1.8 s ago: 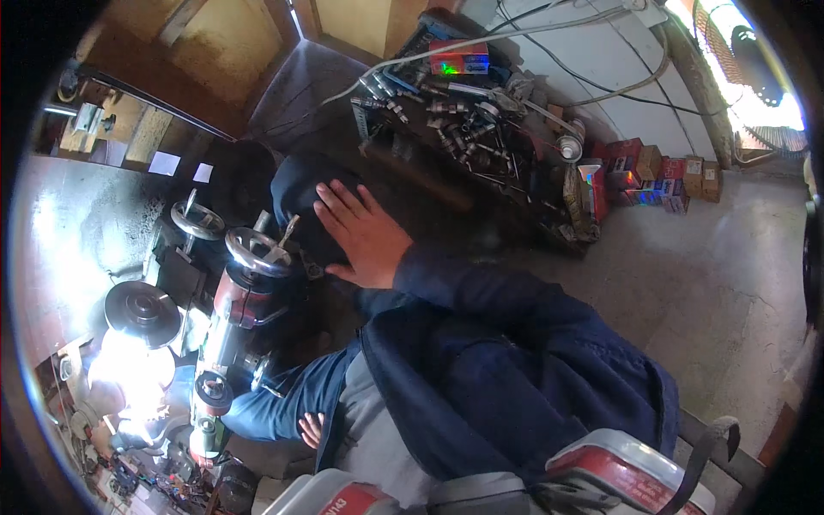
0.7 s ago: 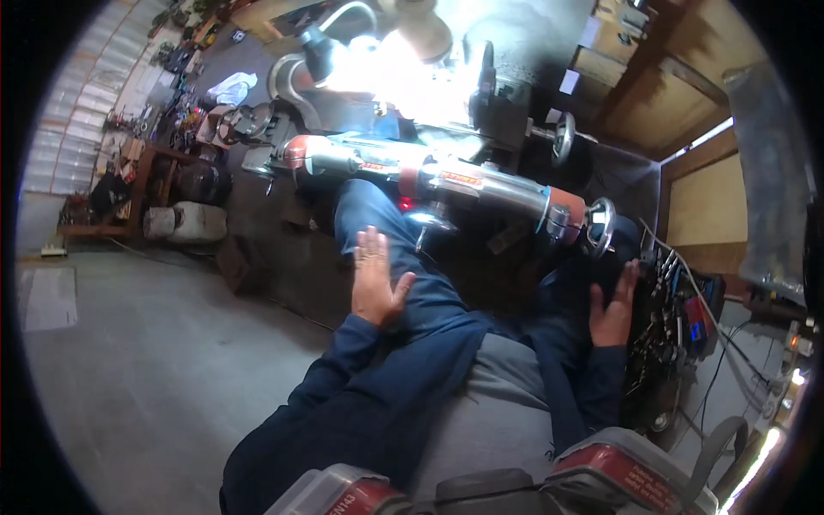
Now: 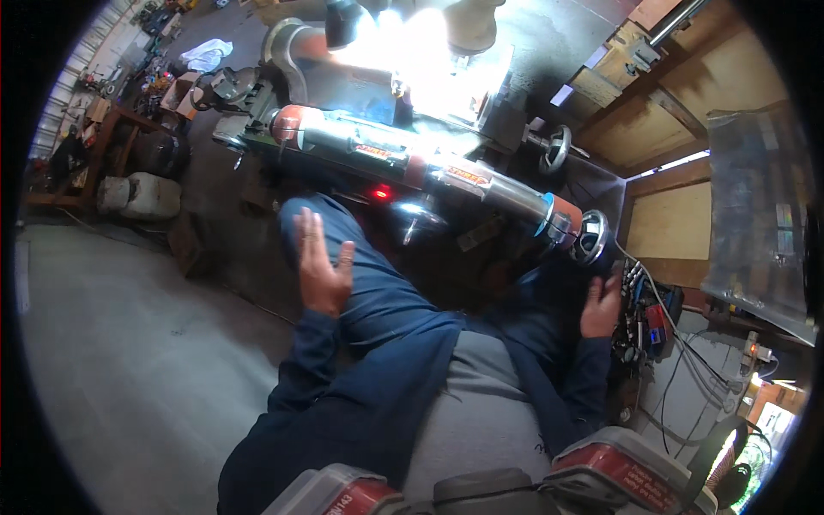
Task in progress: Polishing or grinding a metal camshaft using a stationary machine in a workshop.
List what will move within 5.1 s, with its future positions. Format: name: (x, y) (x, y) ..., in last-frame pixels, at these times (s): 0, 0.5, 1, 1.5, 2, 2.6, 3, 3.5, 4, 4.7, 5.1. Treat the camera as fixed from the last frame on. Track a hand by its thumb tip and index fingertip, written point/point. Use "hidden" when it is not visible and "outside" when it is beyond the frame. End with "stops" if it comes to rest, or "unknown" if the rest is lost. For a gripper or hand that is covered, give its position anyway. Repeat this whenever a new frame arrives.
short steel camshaft: hidden hidden hidden hidden hidden (642, 302) (564, 261) (509, 252) (500, 242) (540, 226) (519, 171)
left hand: (351, 243)/(319, 213) (524, 262)/(548, 245) (532, 225)/(550, 224) (529, 220)/(553, 207) (530, 279)/(551, 249) (610, 299)/(615, 278) (552, 271)/(556, 242) (509, 269)/(510, 230) (488, 254)/(489, 221) (456, 214)/(452, 205) (496, 201)/(484, 176)
right hand: (594, 279)/(623, 262) (532, 247)/(572, 213) (523, 241)/(543, 219) (545, 262)/(556, 235) (623, 308)/(622, 306) (671, 320)/(667, 283) (593, 281)/(573, 244) (544, 237)/(489, 229) (525, 258)/(497, 211) (550, 252)/(537, 204) (522, 202)/(537, 163)

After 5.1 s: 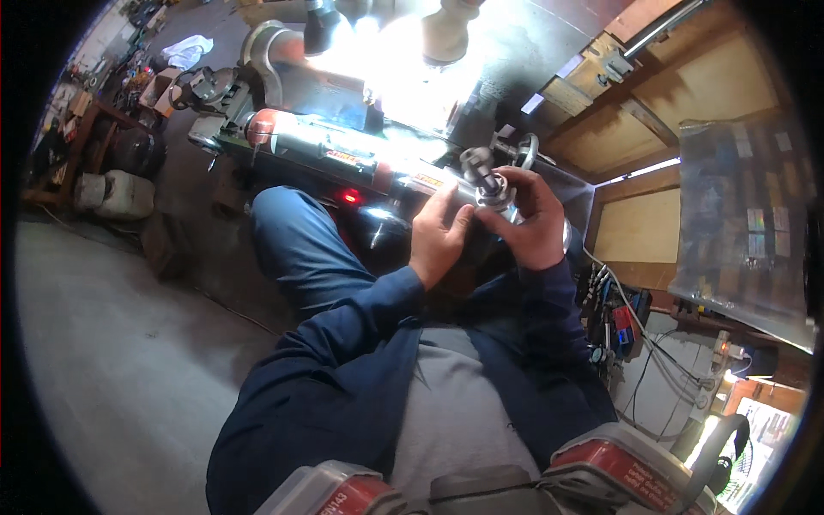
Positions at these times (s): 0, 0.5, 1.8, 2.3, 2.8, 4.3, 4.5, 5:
short steel camshaft: (485, 179) (433, 220) (441, 201) (430, 223) (424, 215) stops
left hand: (463, 207)/(452, 183) (413, 208)/(431, 208) (428, 186)/(442, 184) (425, 192)/(433, 192) (412, 187)/(419, 183) stops
right hand: (488, 208)/(504, 172) (455, 214)/(458, 181) (438, 203)/(434, 174) (425, 157)/(429, 153) (434, 155)/(436, 156) (428, 156)/(429, 150) stops

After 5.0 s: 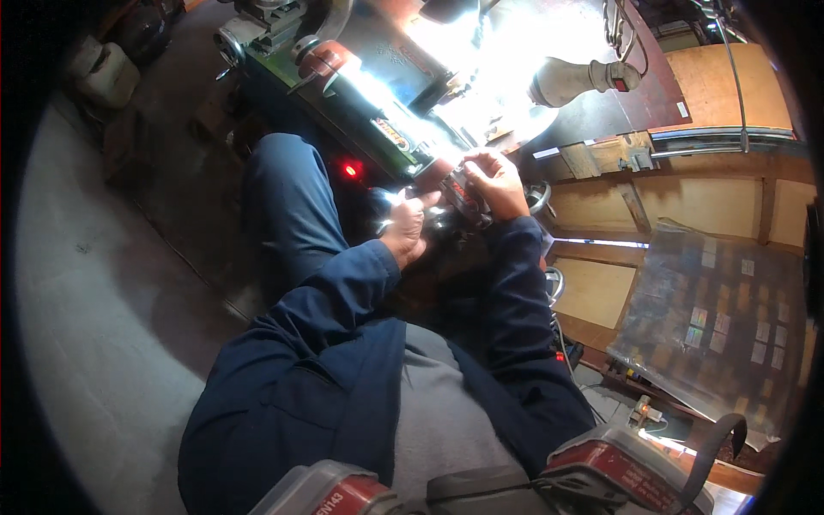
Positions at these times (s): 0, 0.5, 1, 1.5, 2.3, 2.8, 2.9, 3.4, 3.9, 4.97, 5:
short steel camshaft: (436, 219) (437, 219) (437, 221) (436, 223) (465, 213) (468, 213) (471, 216) (466, 212) (470, 207) (464, 200) (464, 201)
left hand: (435, 190)/(435, 183) (434, 190)/(434, 185) (434, 192)/(434, 185) (430, 192)/(433, 192) (455, 186)/(470, 185) (459, 192)/(474, 188) (462, 193)/(475, 188) (458, 186)/(469, 180) (460, 185)/(469, 178) (456, 186)/(462, 177) (455, 187)/(460, 177)
right hand: (465, 165)/(464, 160) (472, 159)/(472, 157) (478, 156)/(475, 157) (487, 195)/(501, 184) (486, 227)/(491, 213) (485, 226)/(490, 215) (485, 225)/(491, 213) (486, 227)/(491, 216) (485, 227)/(490, 220) (478, 223)/(482, 217) (478, 223)/(483, 217)

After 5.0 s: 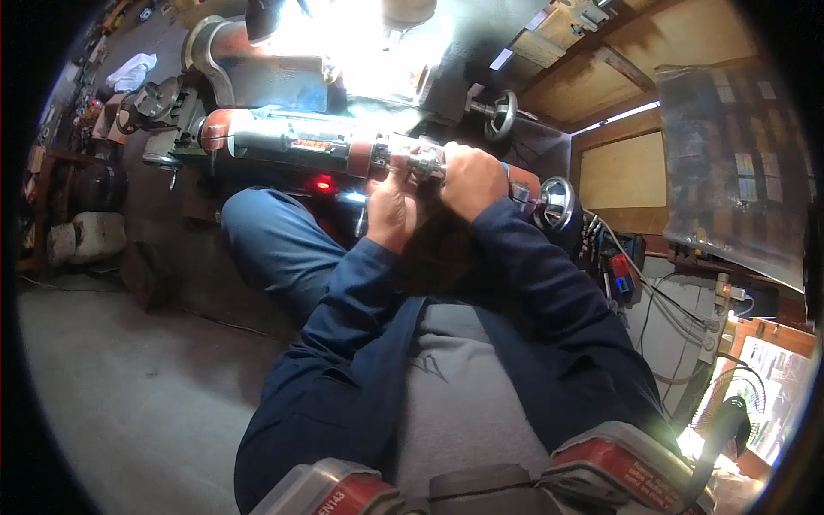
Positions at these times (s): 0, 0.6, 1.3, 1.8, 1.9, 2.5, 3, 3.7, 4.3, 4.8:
left hand: (399, 155)/(404, 140) (384, 164)/(396, 151) (327, 187)/(338, 172) (219, 108)/(227, 102) (291, 101)/(312, 104) (358, 94)/(378, 102) (357, 91)/(377, 96) (348, 93)/(375, 101) (339, 96)/(368, 100) (338, 104)/(368, 101)
right hand: (451, 172)/(452, 164) (449, 172)/(452, 164) (449, 180)/(445, 151) (455, 182)/(459, 158) (456, 181)/(460, 160) (456, 178)/(458, 167) (459, 178)/(458, 167) (447, 226)/(453, 199) (501, 242)/(501, 231) (509, 235)/(502, 223)

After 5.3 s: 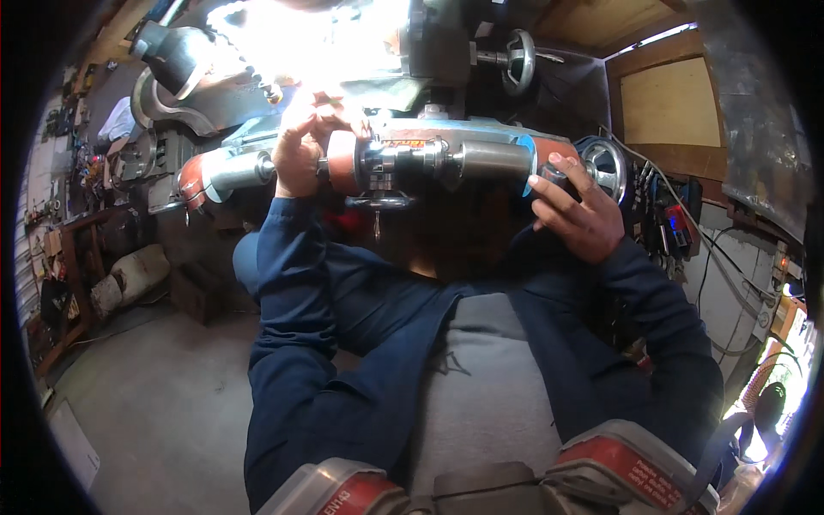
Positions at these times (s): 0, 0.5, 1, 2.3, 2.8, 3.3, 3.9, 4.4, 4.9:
left hand: (307, 117)/(345, 94) (296, 111)/(340, 90) (295, 138)/(307, 127) (299, 327)/(296, 315) (253, 321)/(251, 308) unknown
right hand: (549, 209)/(547, 204) (549, 206)/(552, 207) (534, 213)/(536, 200) (532, 237)/(534, 218) (601, 245)/(604, 237) (503, 248)/(504, 245) (456, 219)/(459, 221) (451, 208)/(453, 212) (459, 212)/(461, 216)

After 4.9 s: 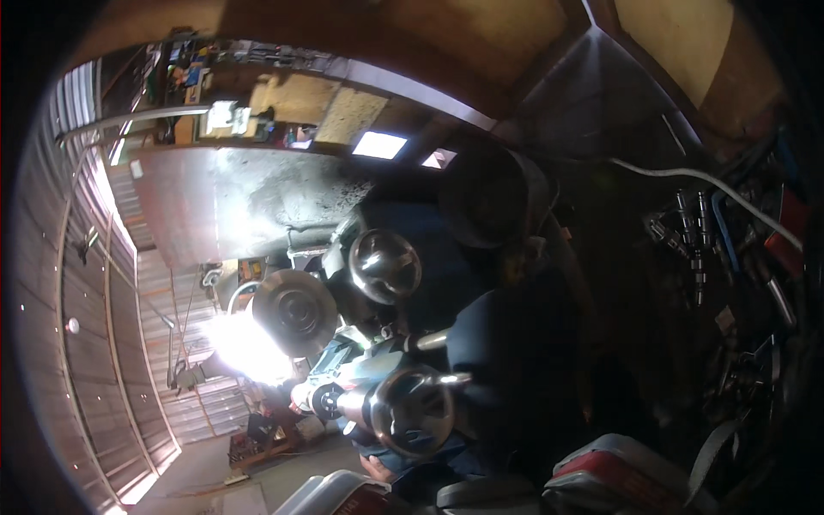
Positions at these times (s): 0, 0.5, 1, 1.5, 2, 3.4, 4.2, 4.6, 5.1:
short steel camshaft: hidden hidden (683, 430) (450, 485) (386, 431) (371, 415) (349, 405) (359, 382) (372, 372)
right hand: (590, 312)/(596, 313) (627, 316)/(631, 316) (648, 439)/(653, 405) (414, 494)/(416, 486) (384, 453)/(362, 440) (351, 452)/(362, 429) (329, 440)/(340, 421) (358, 407)/(325, 395) (371, 398)/(341, 383)

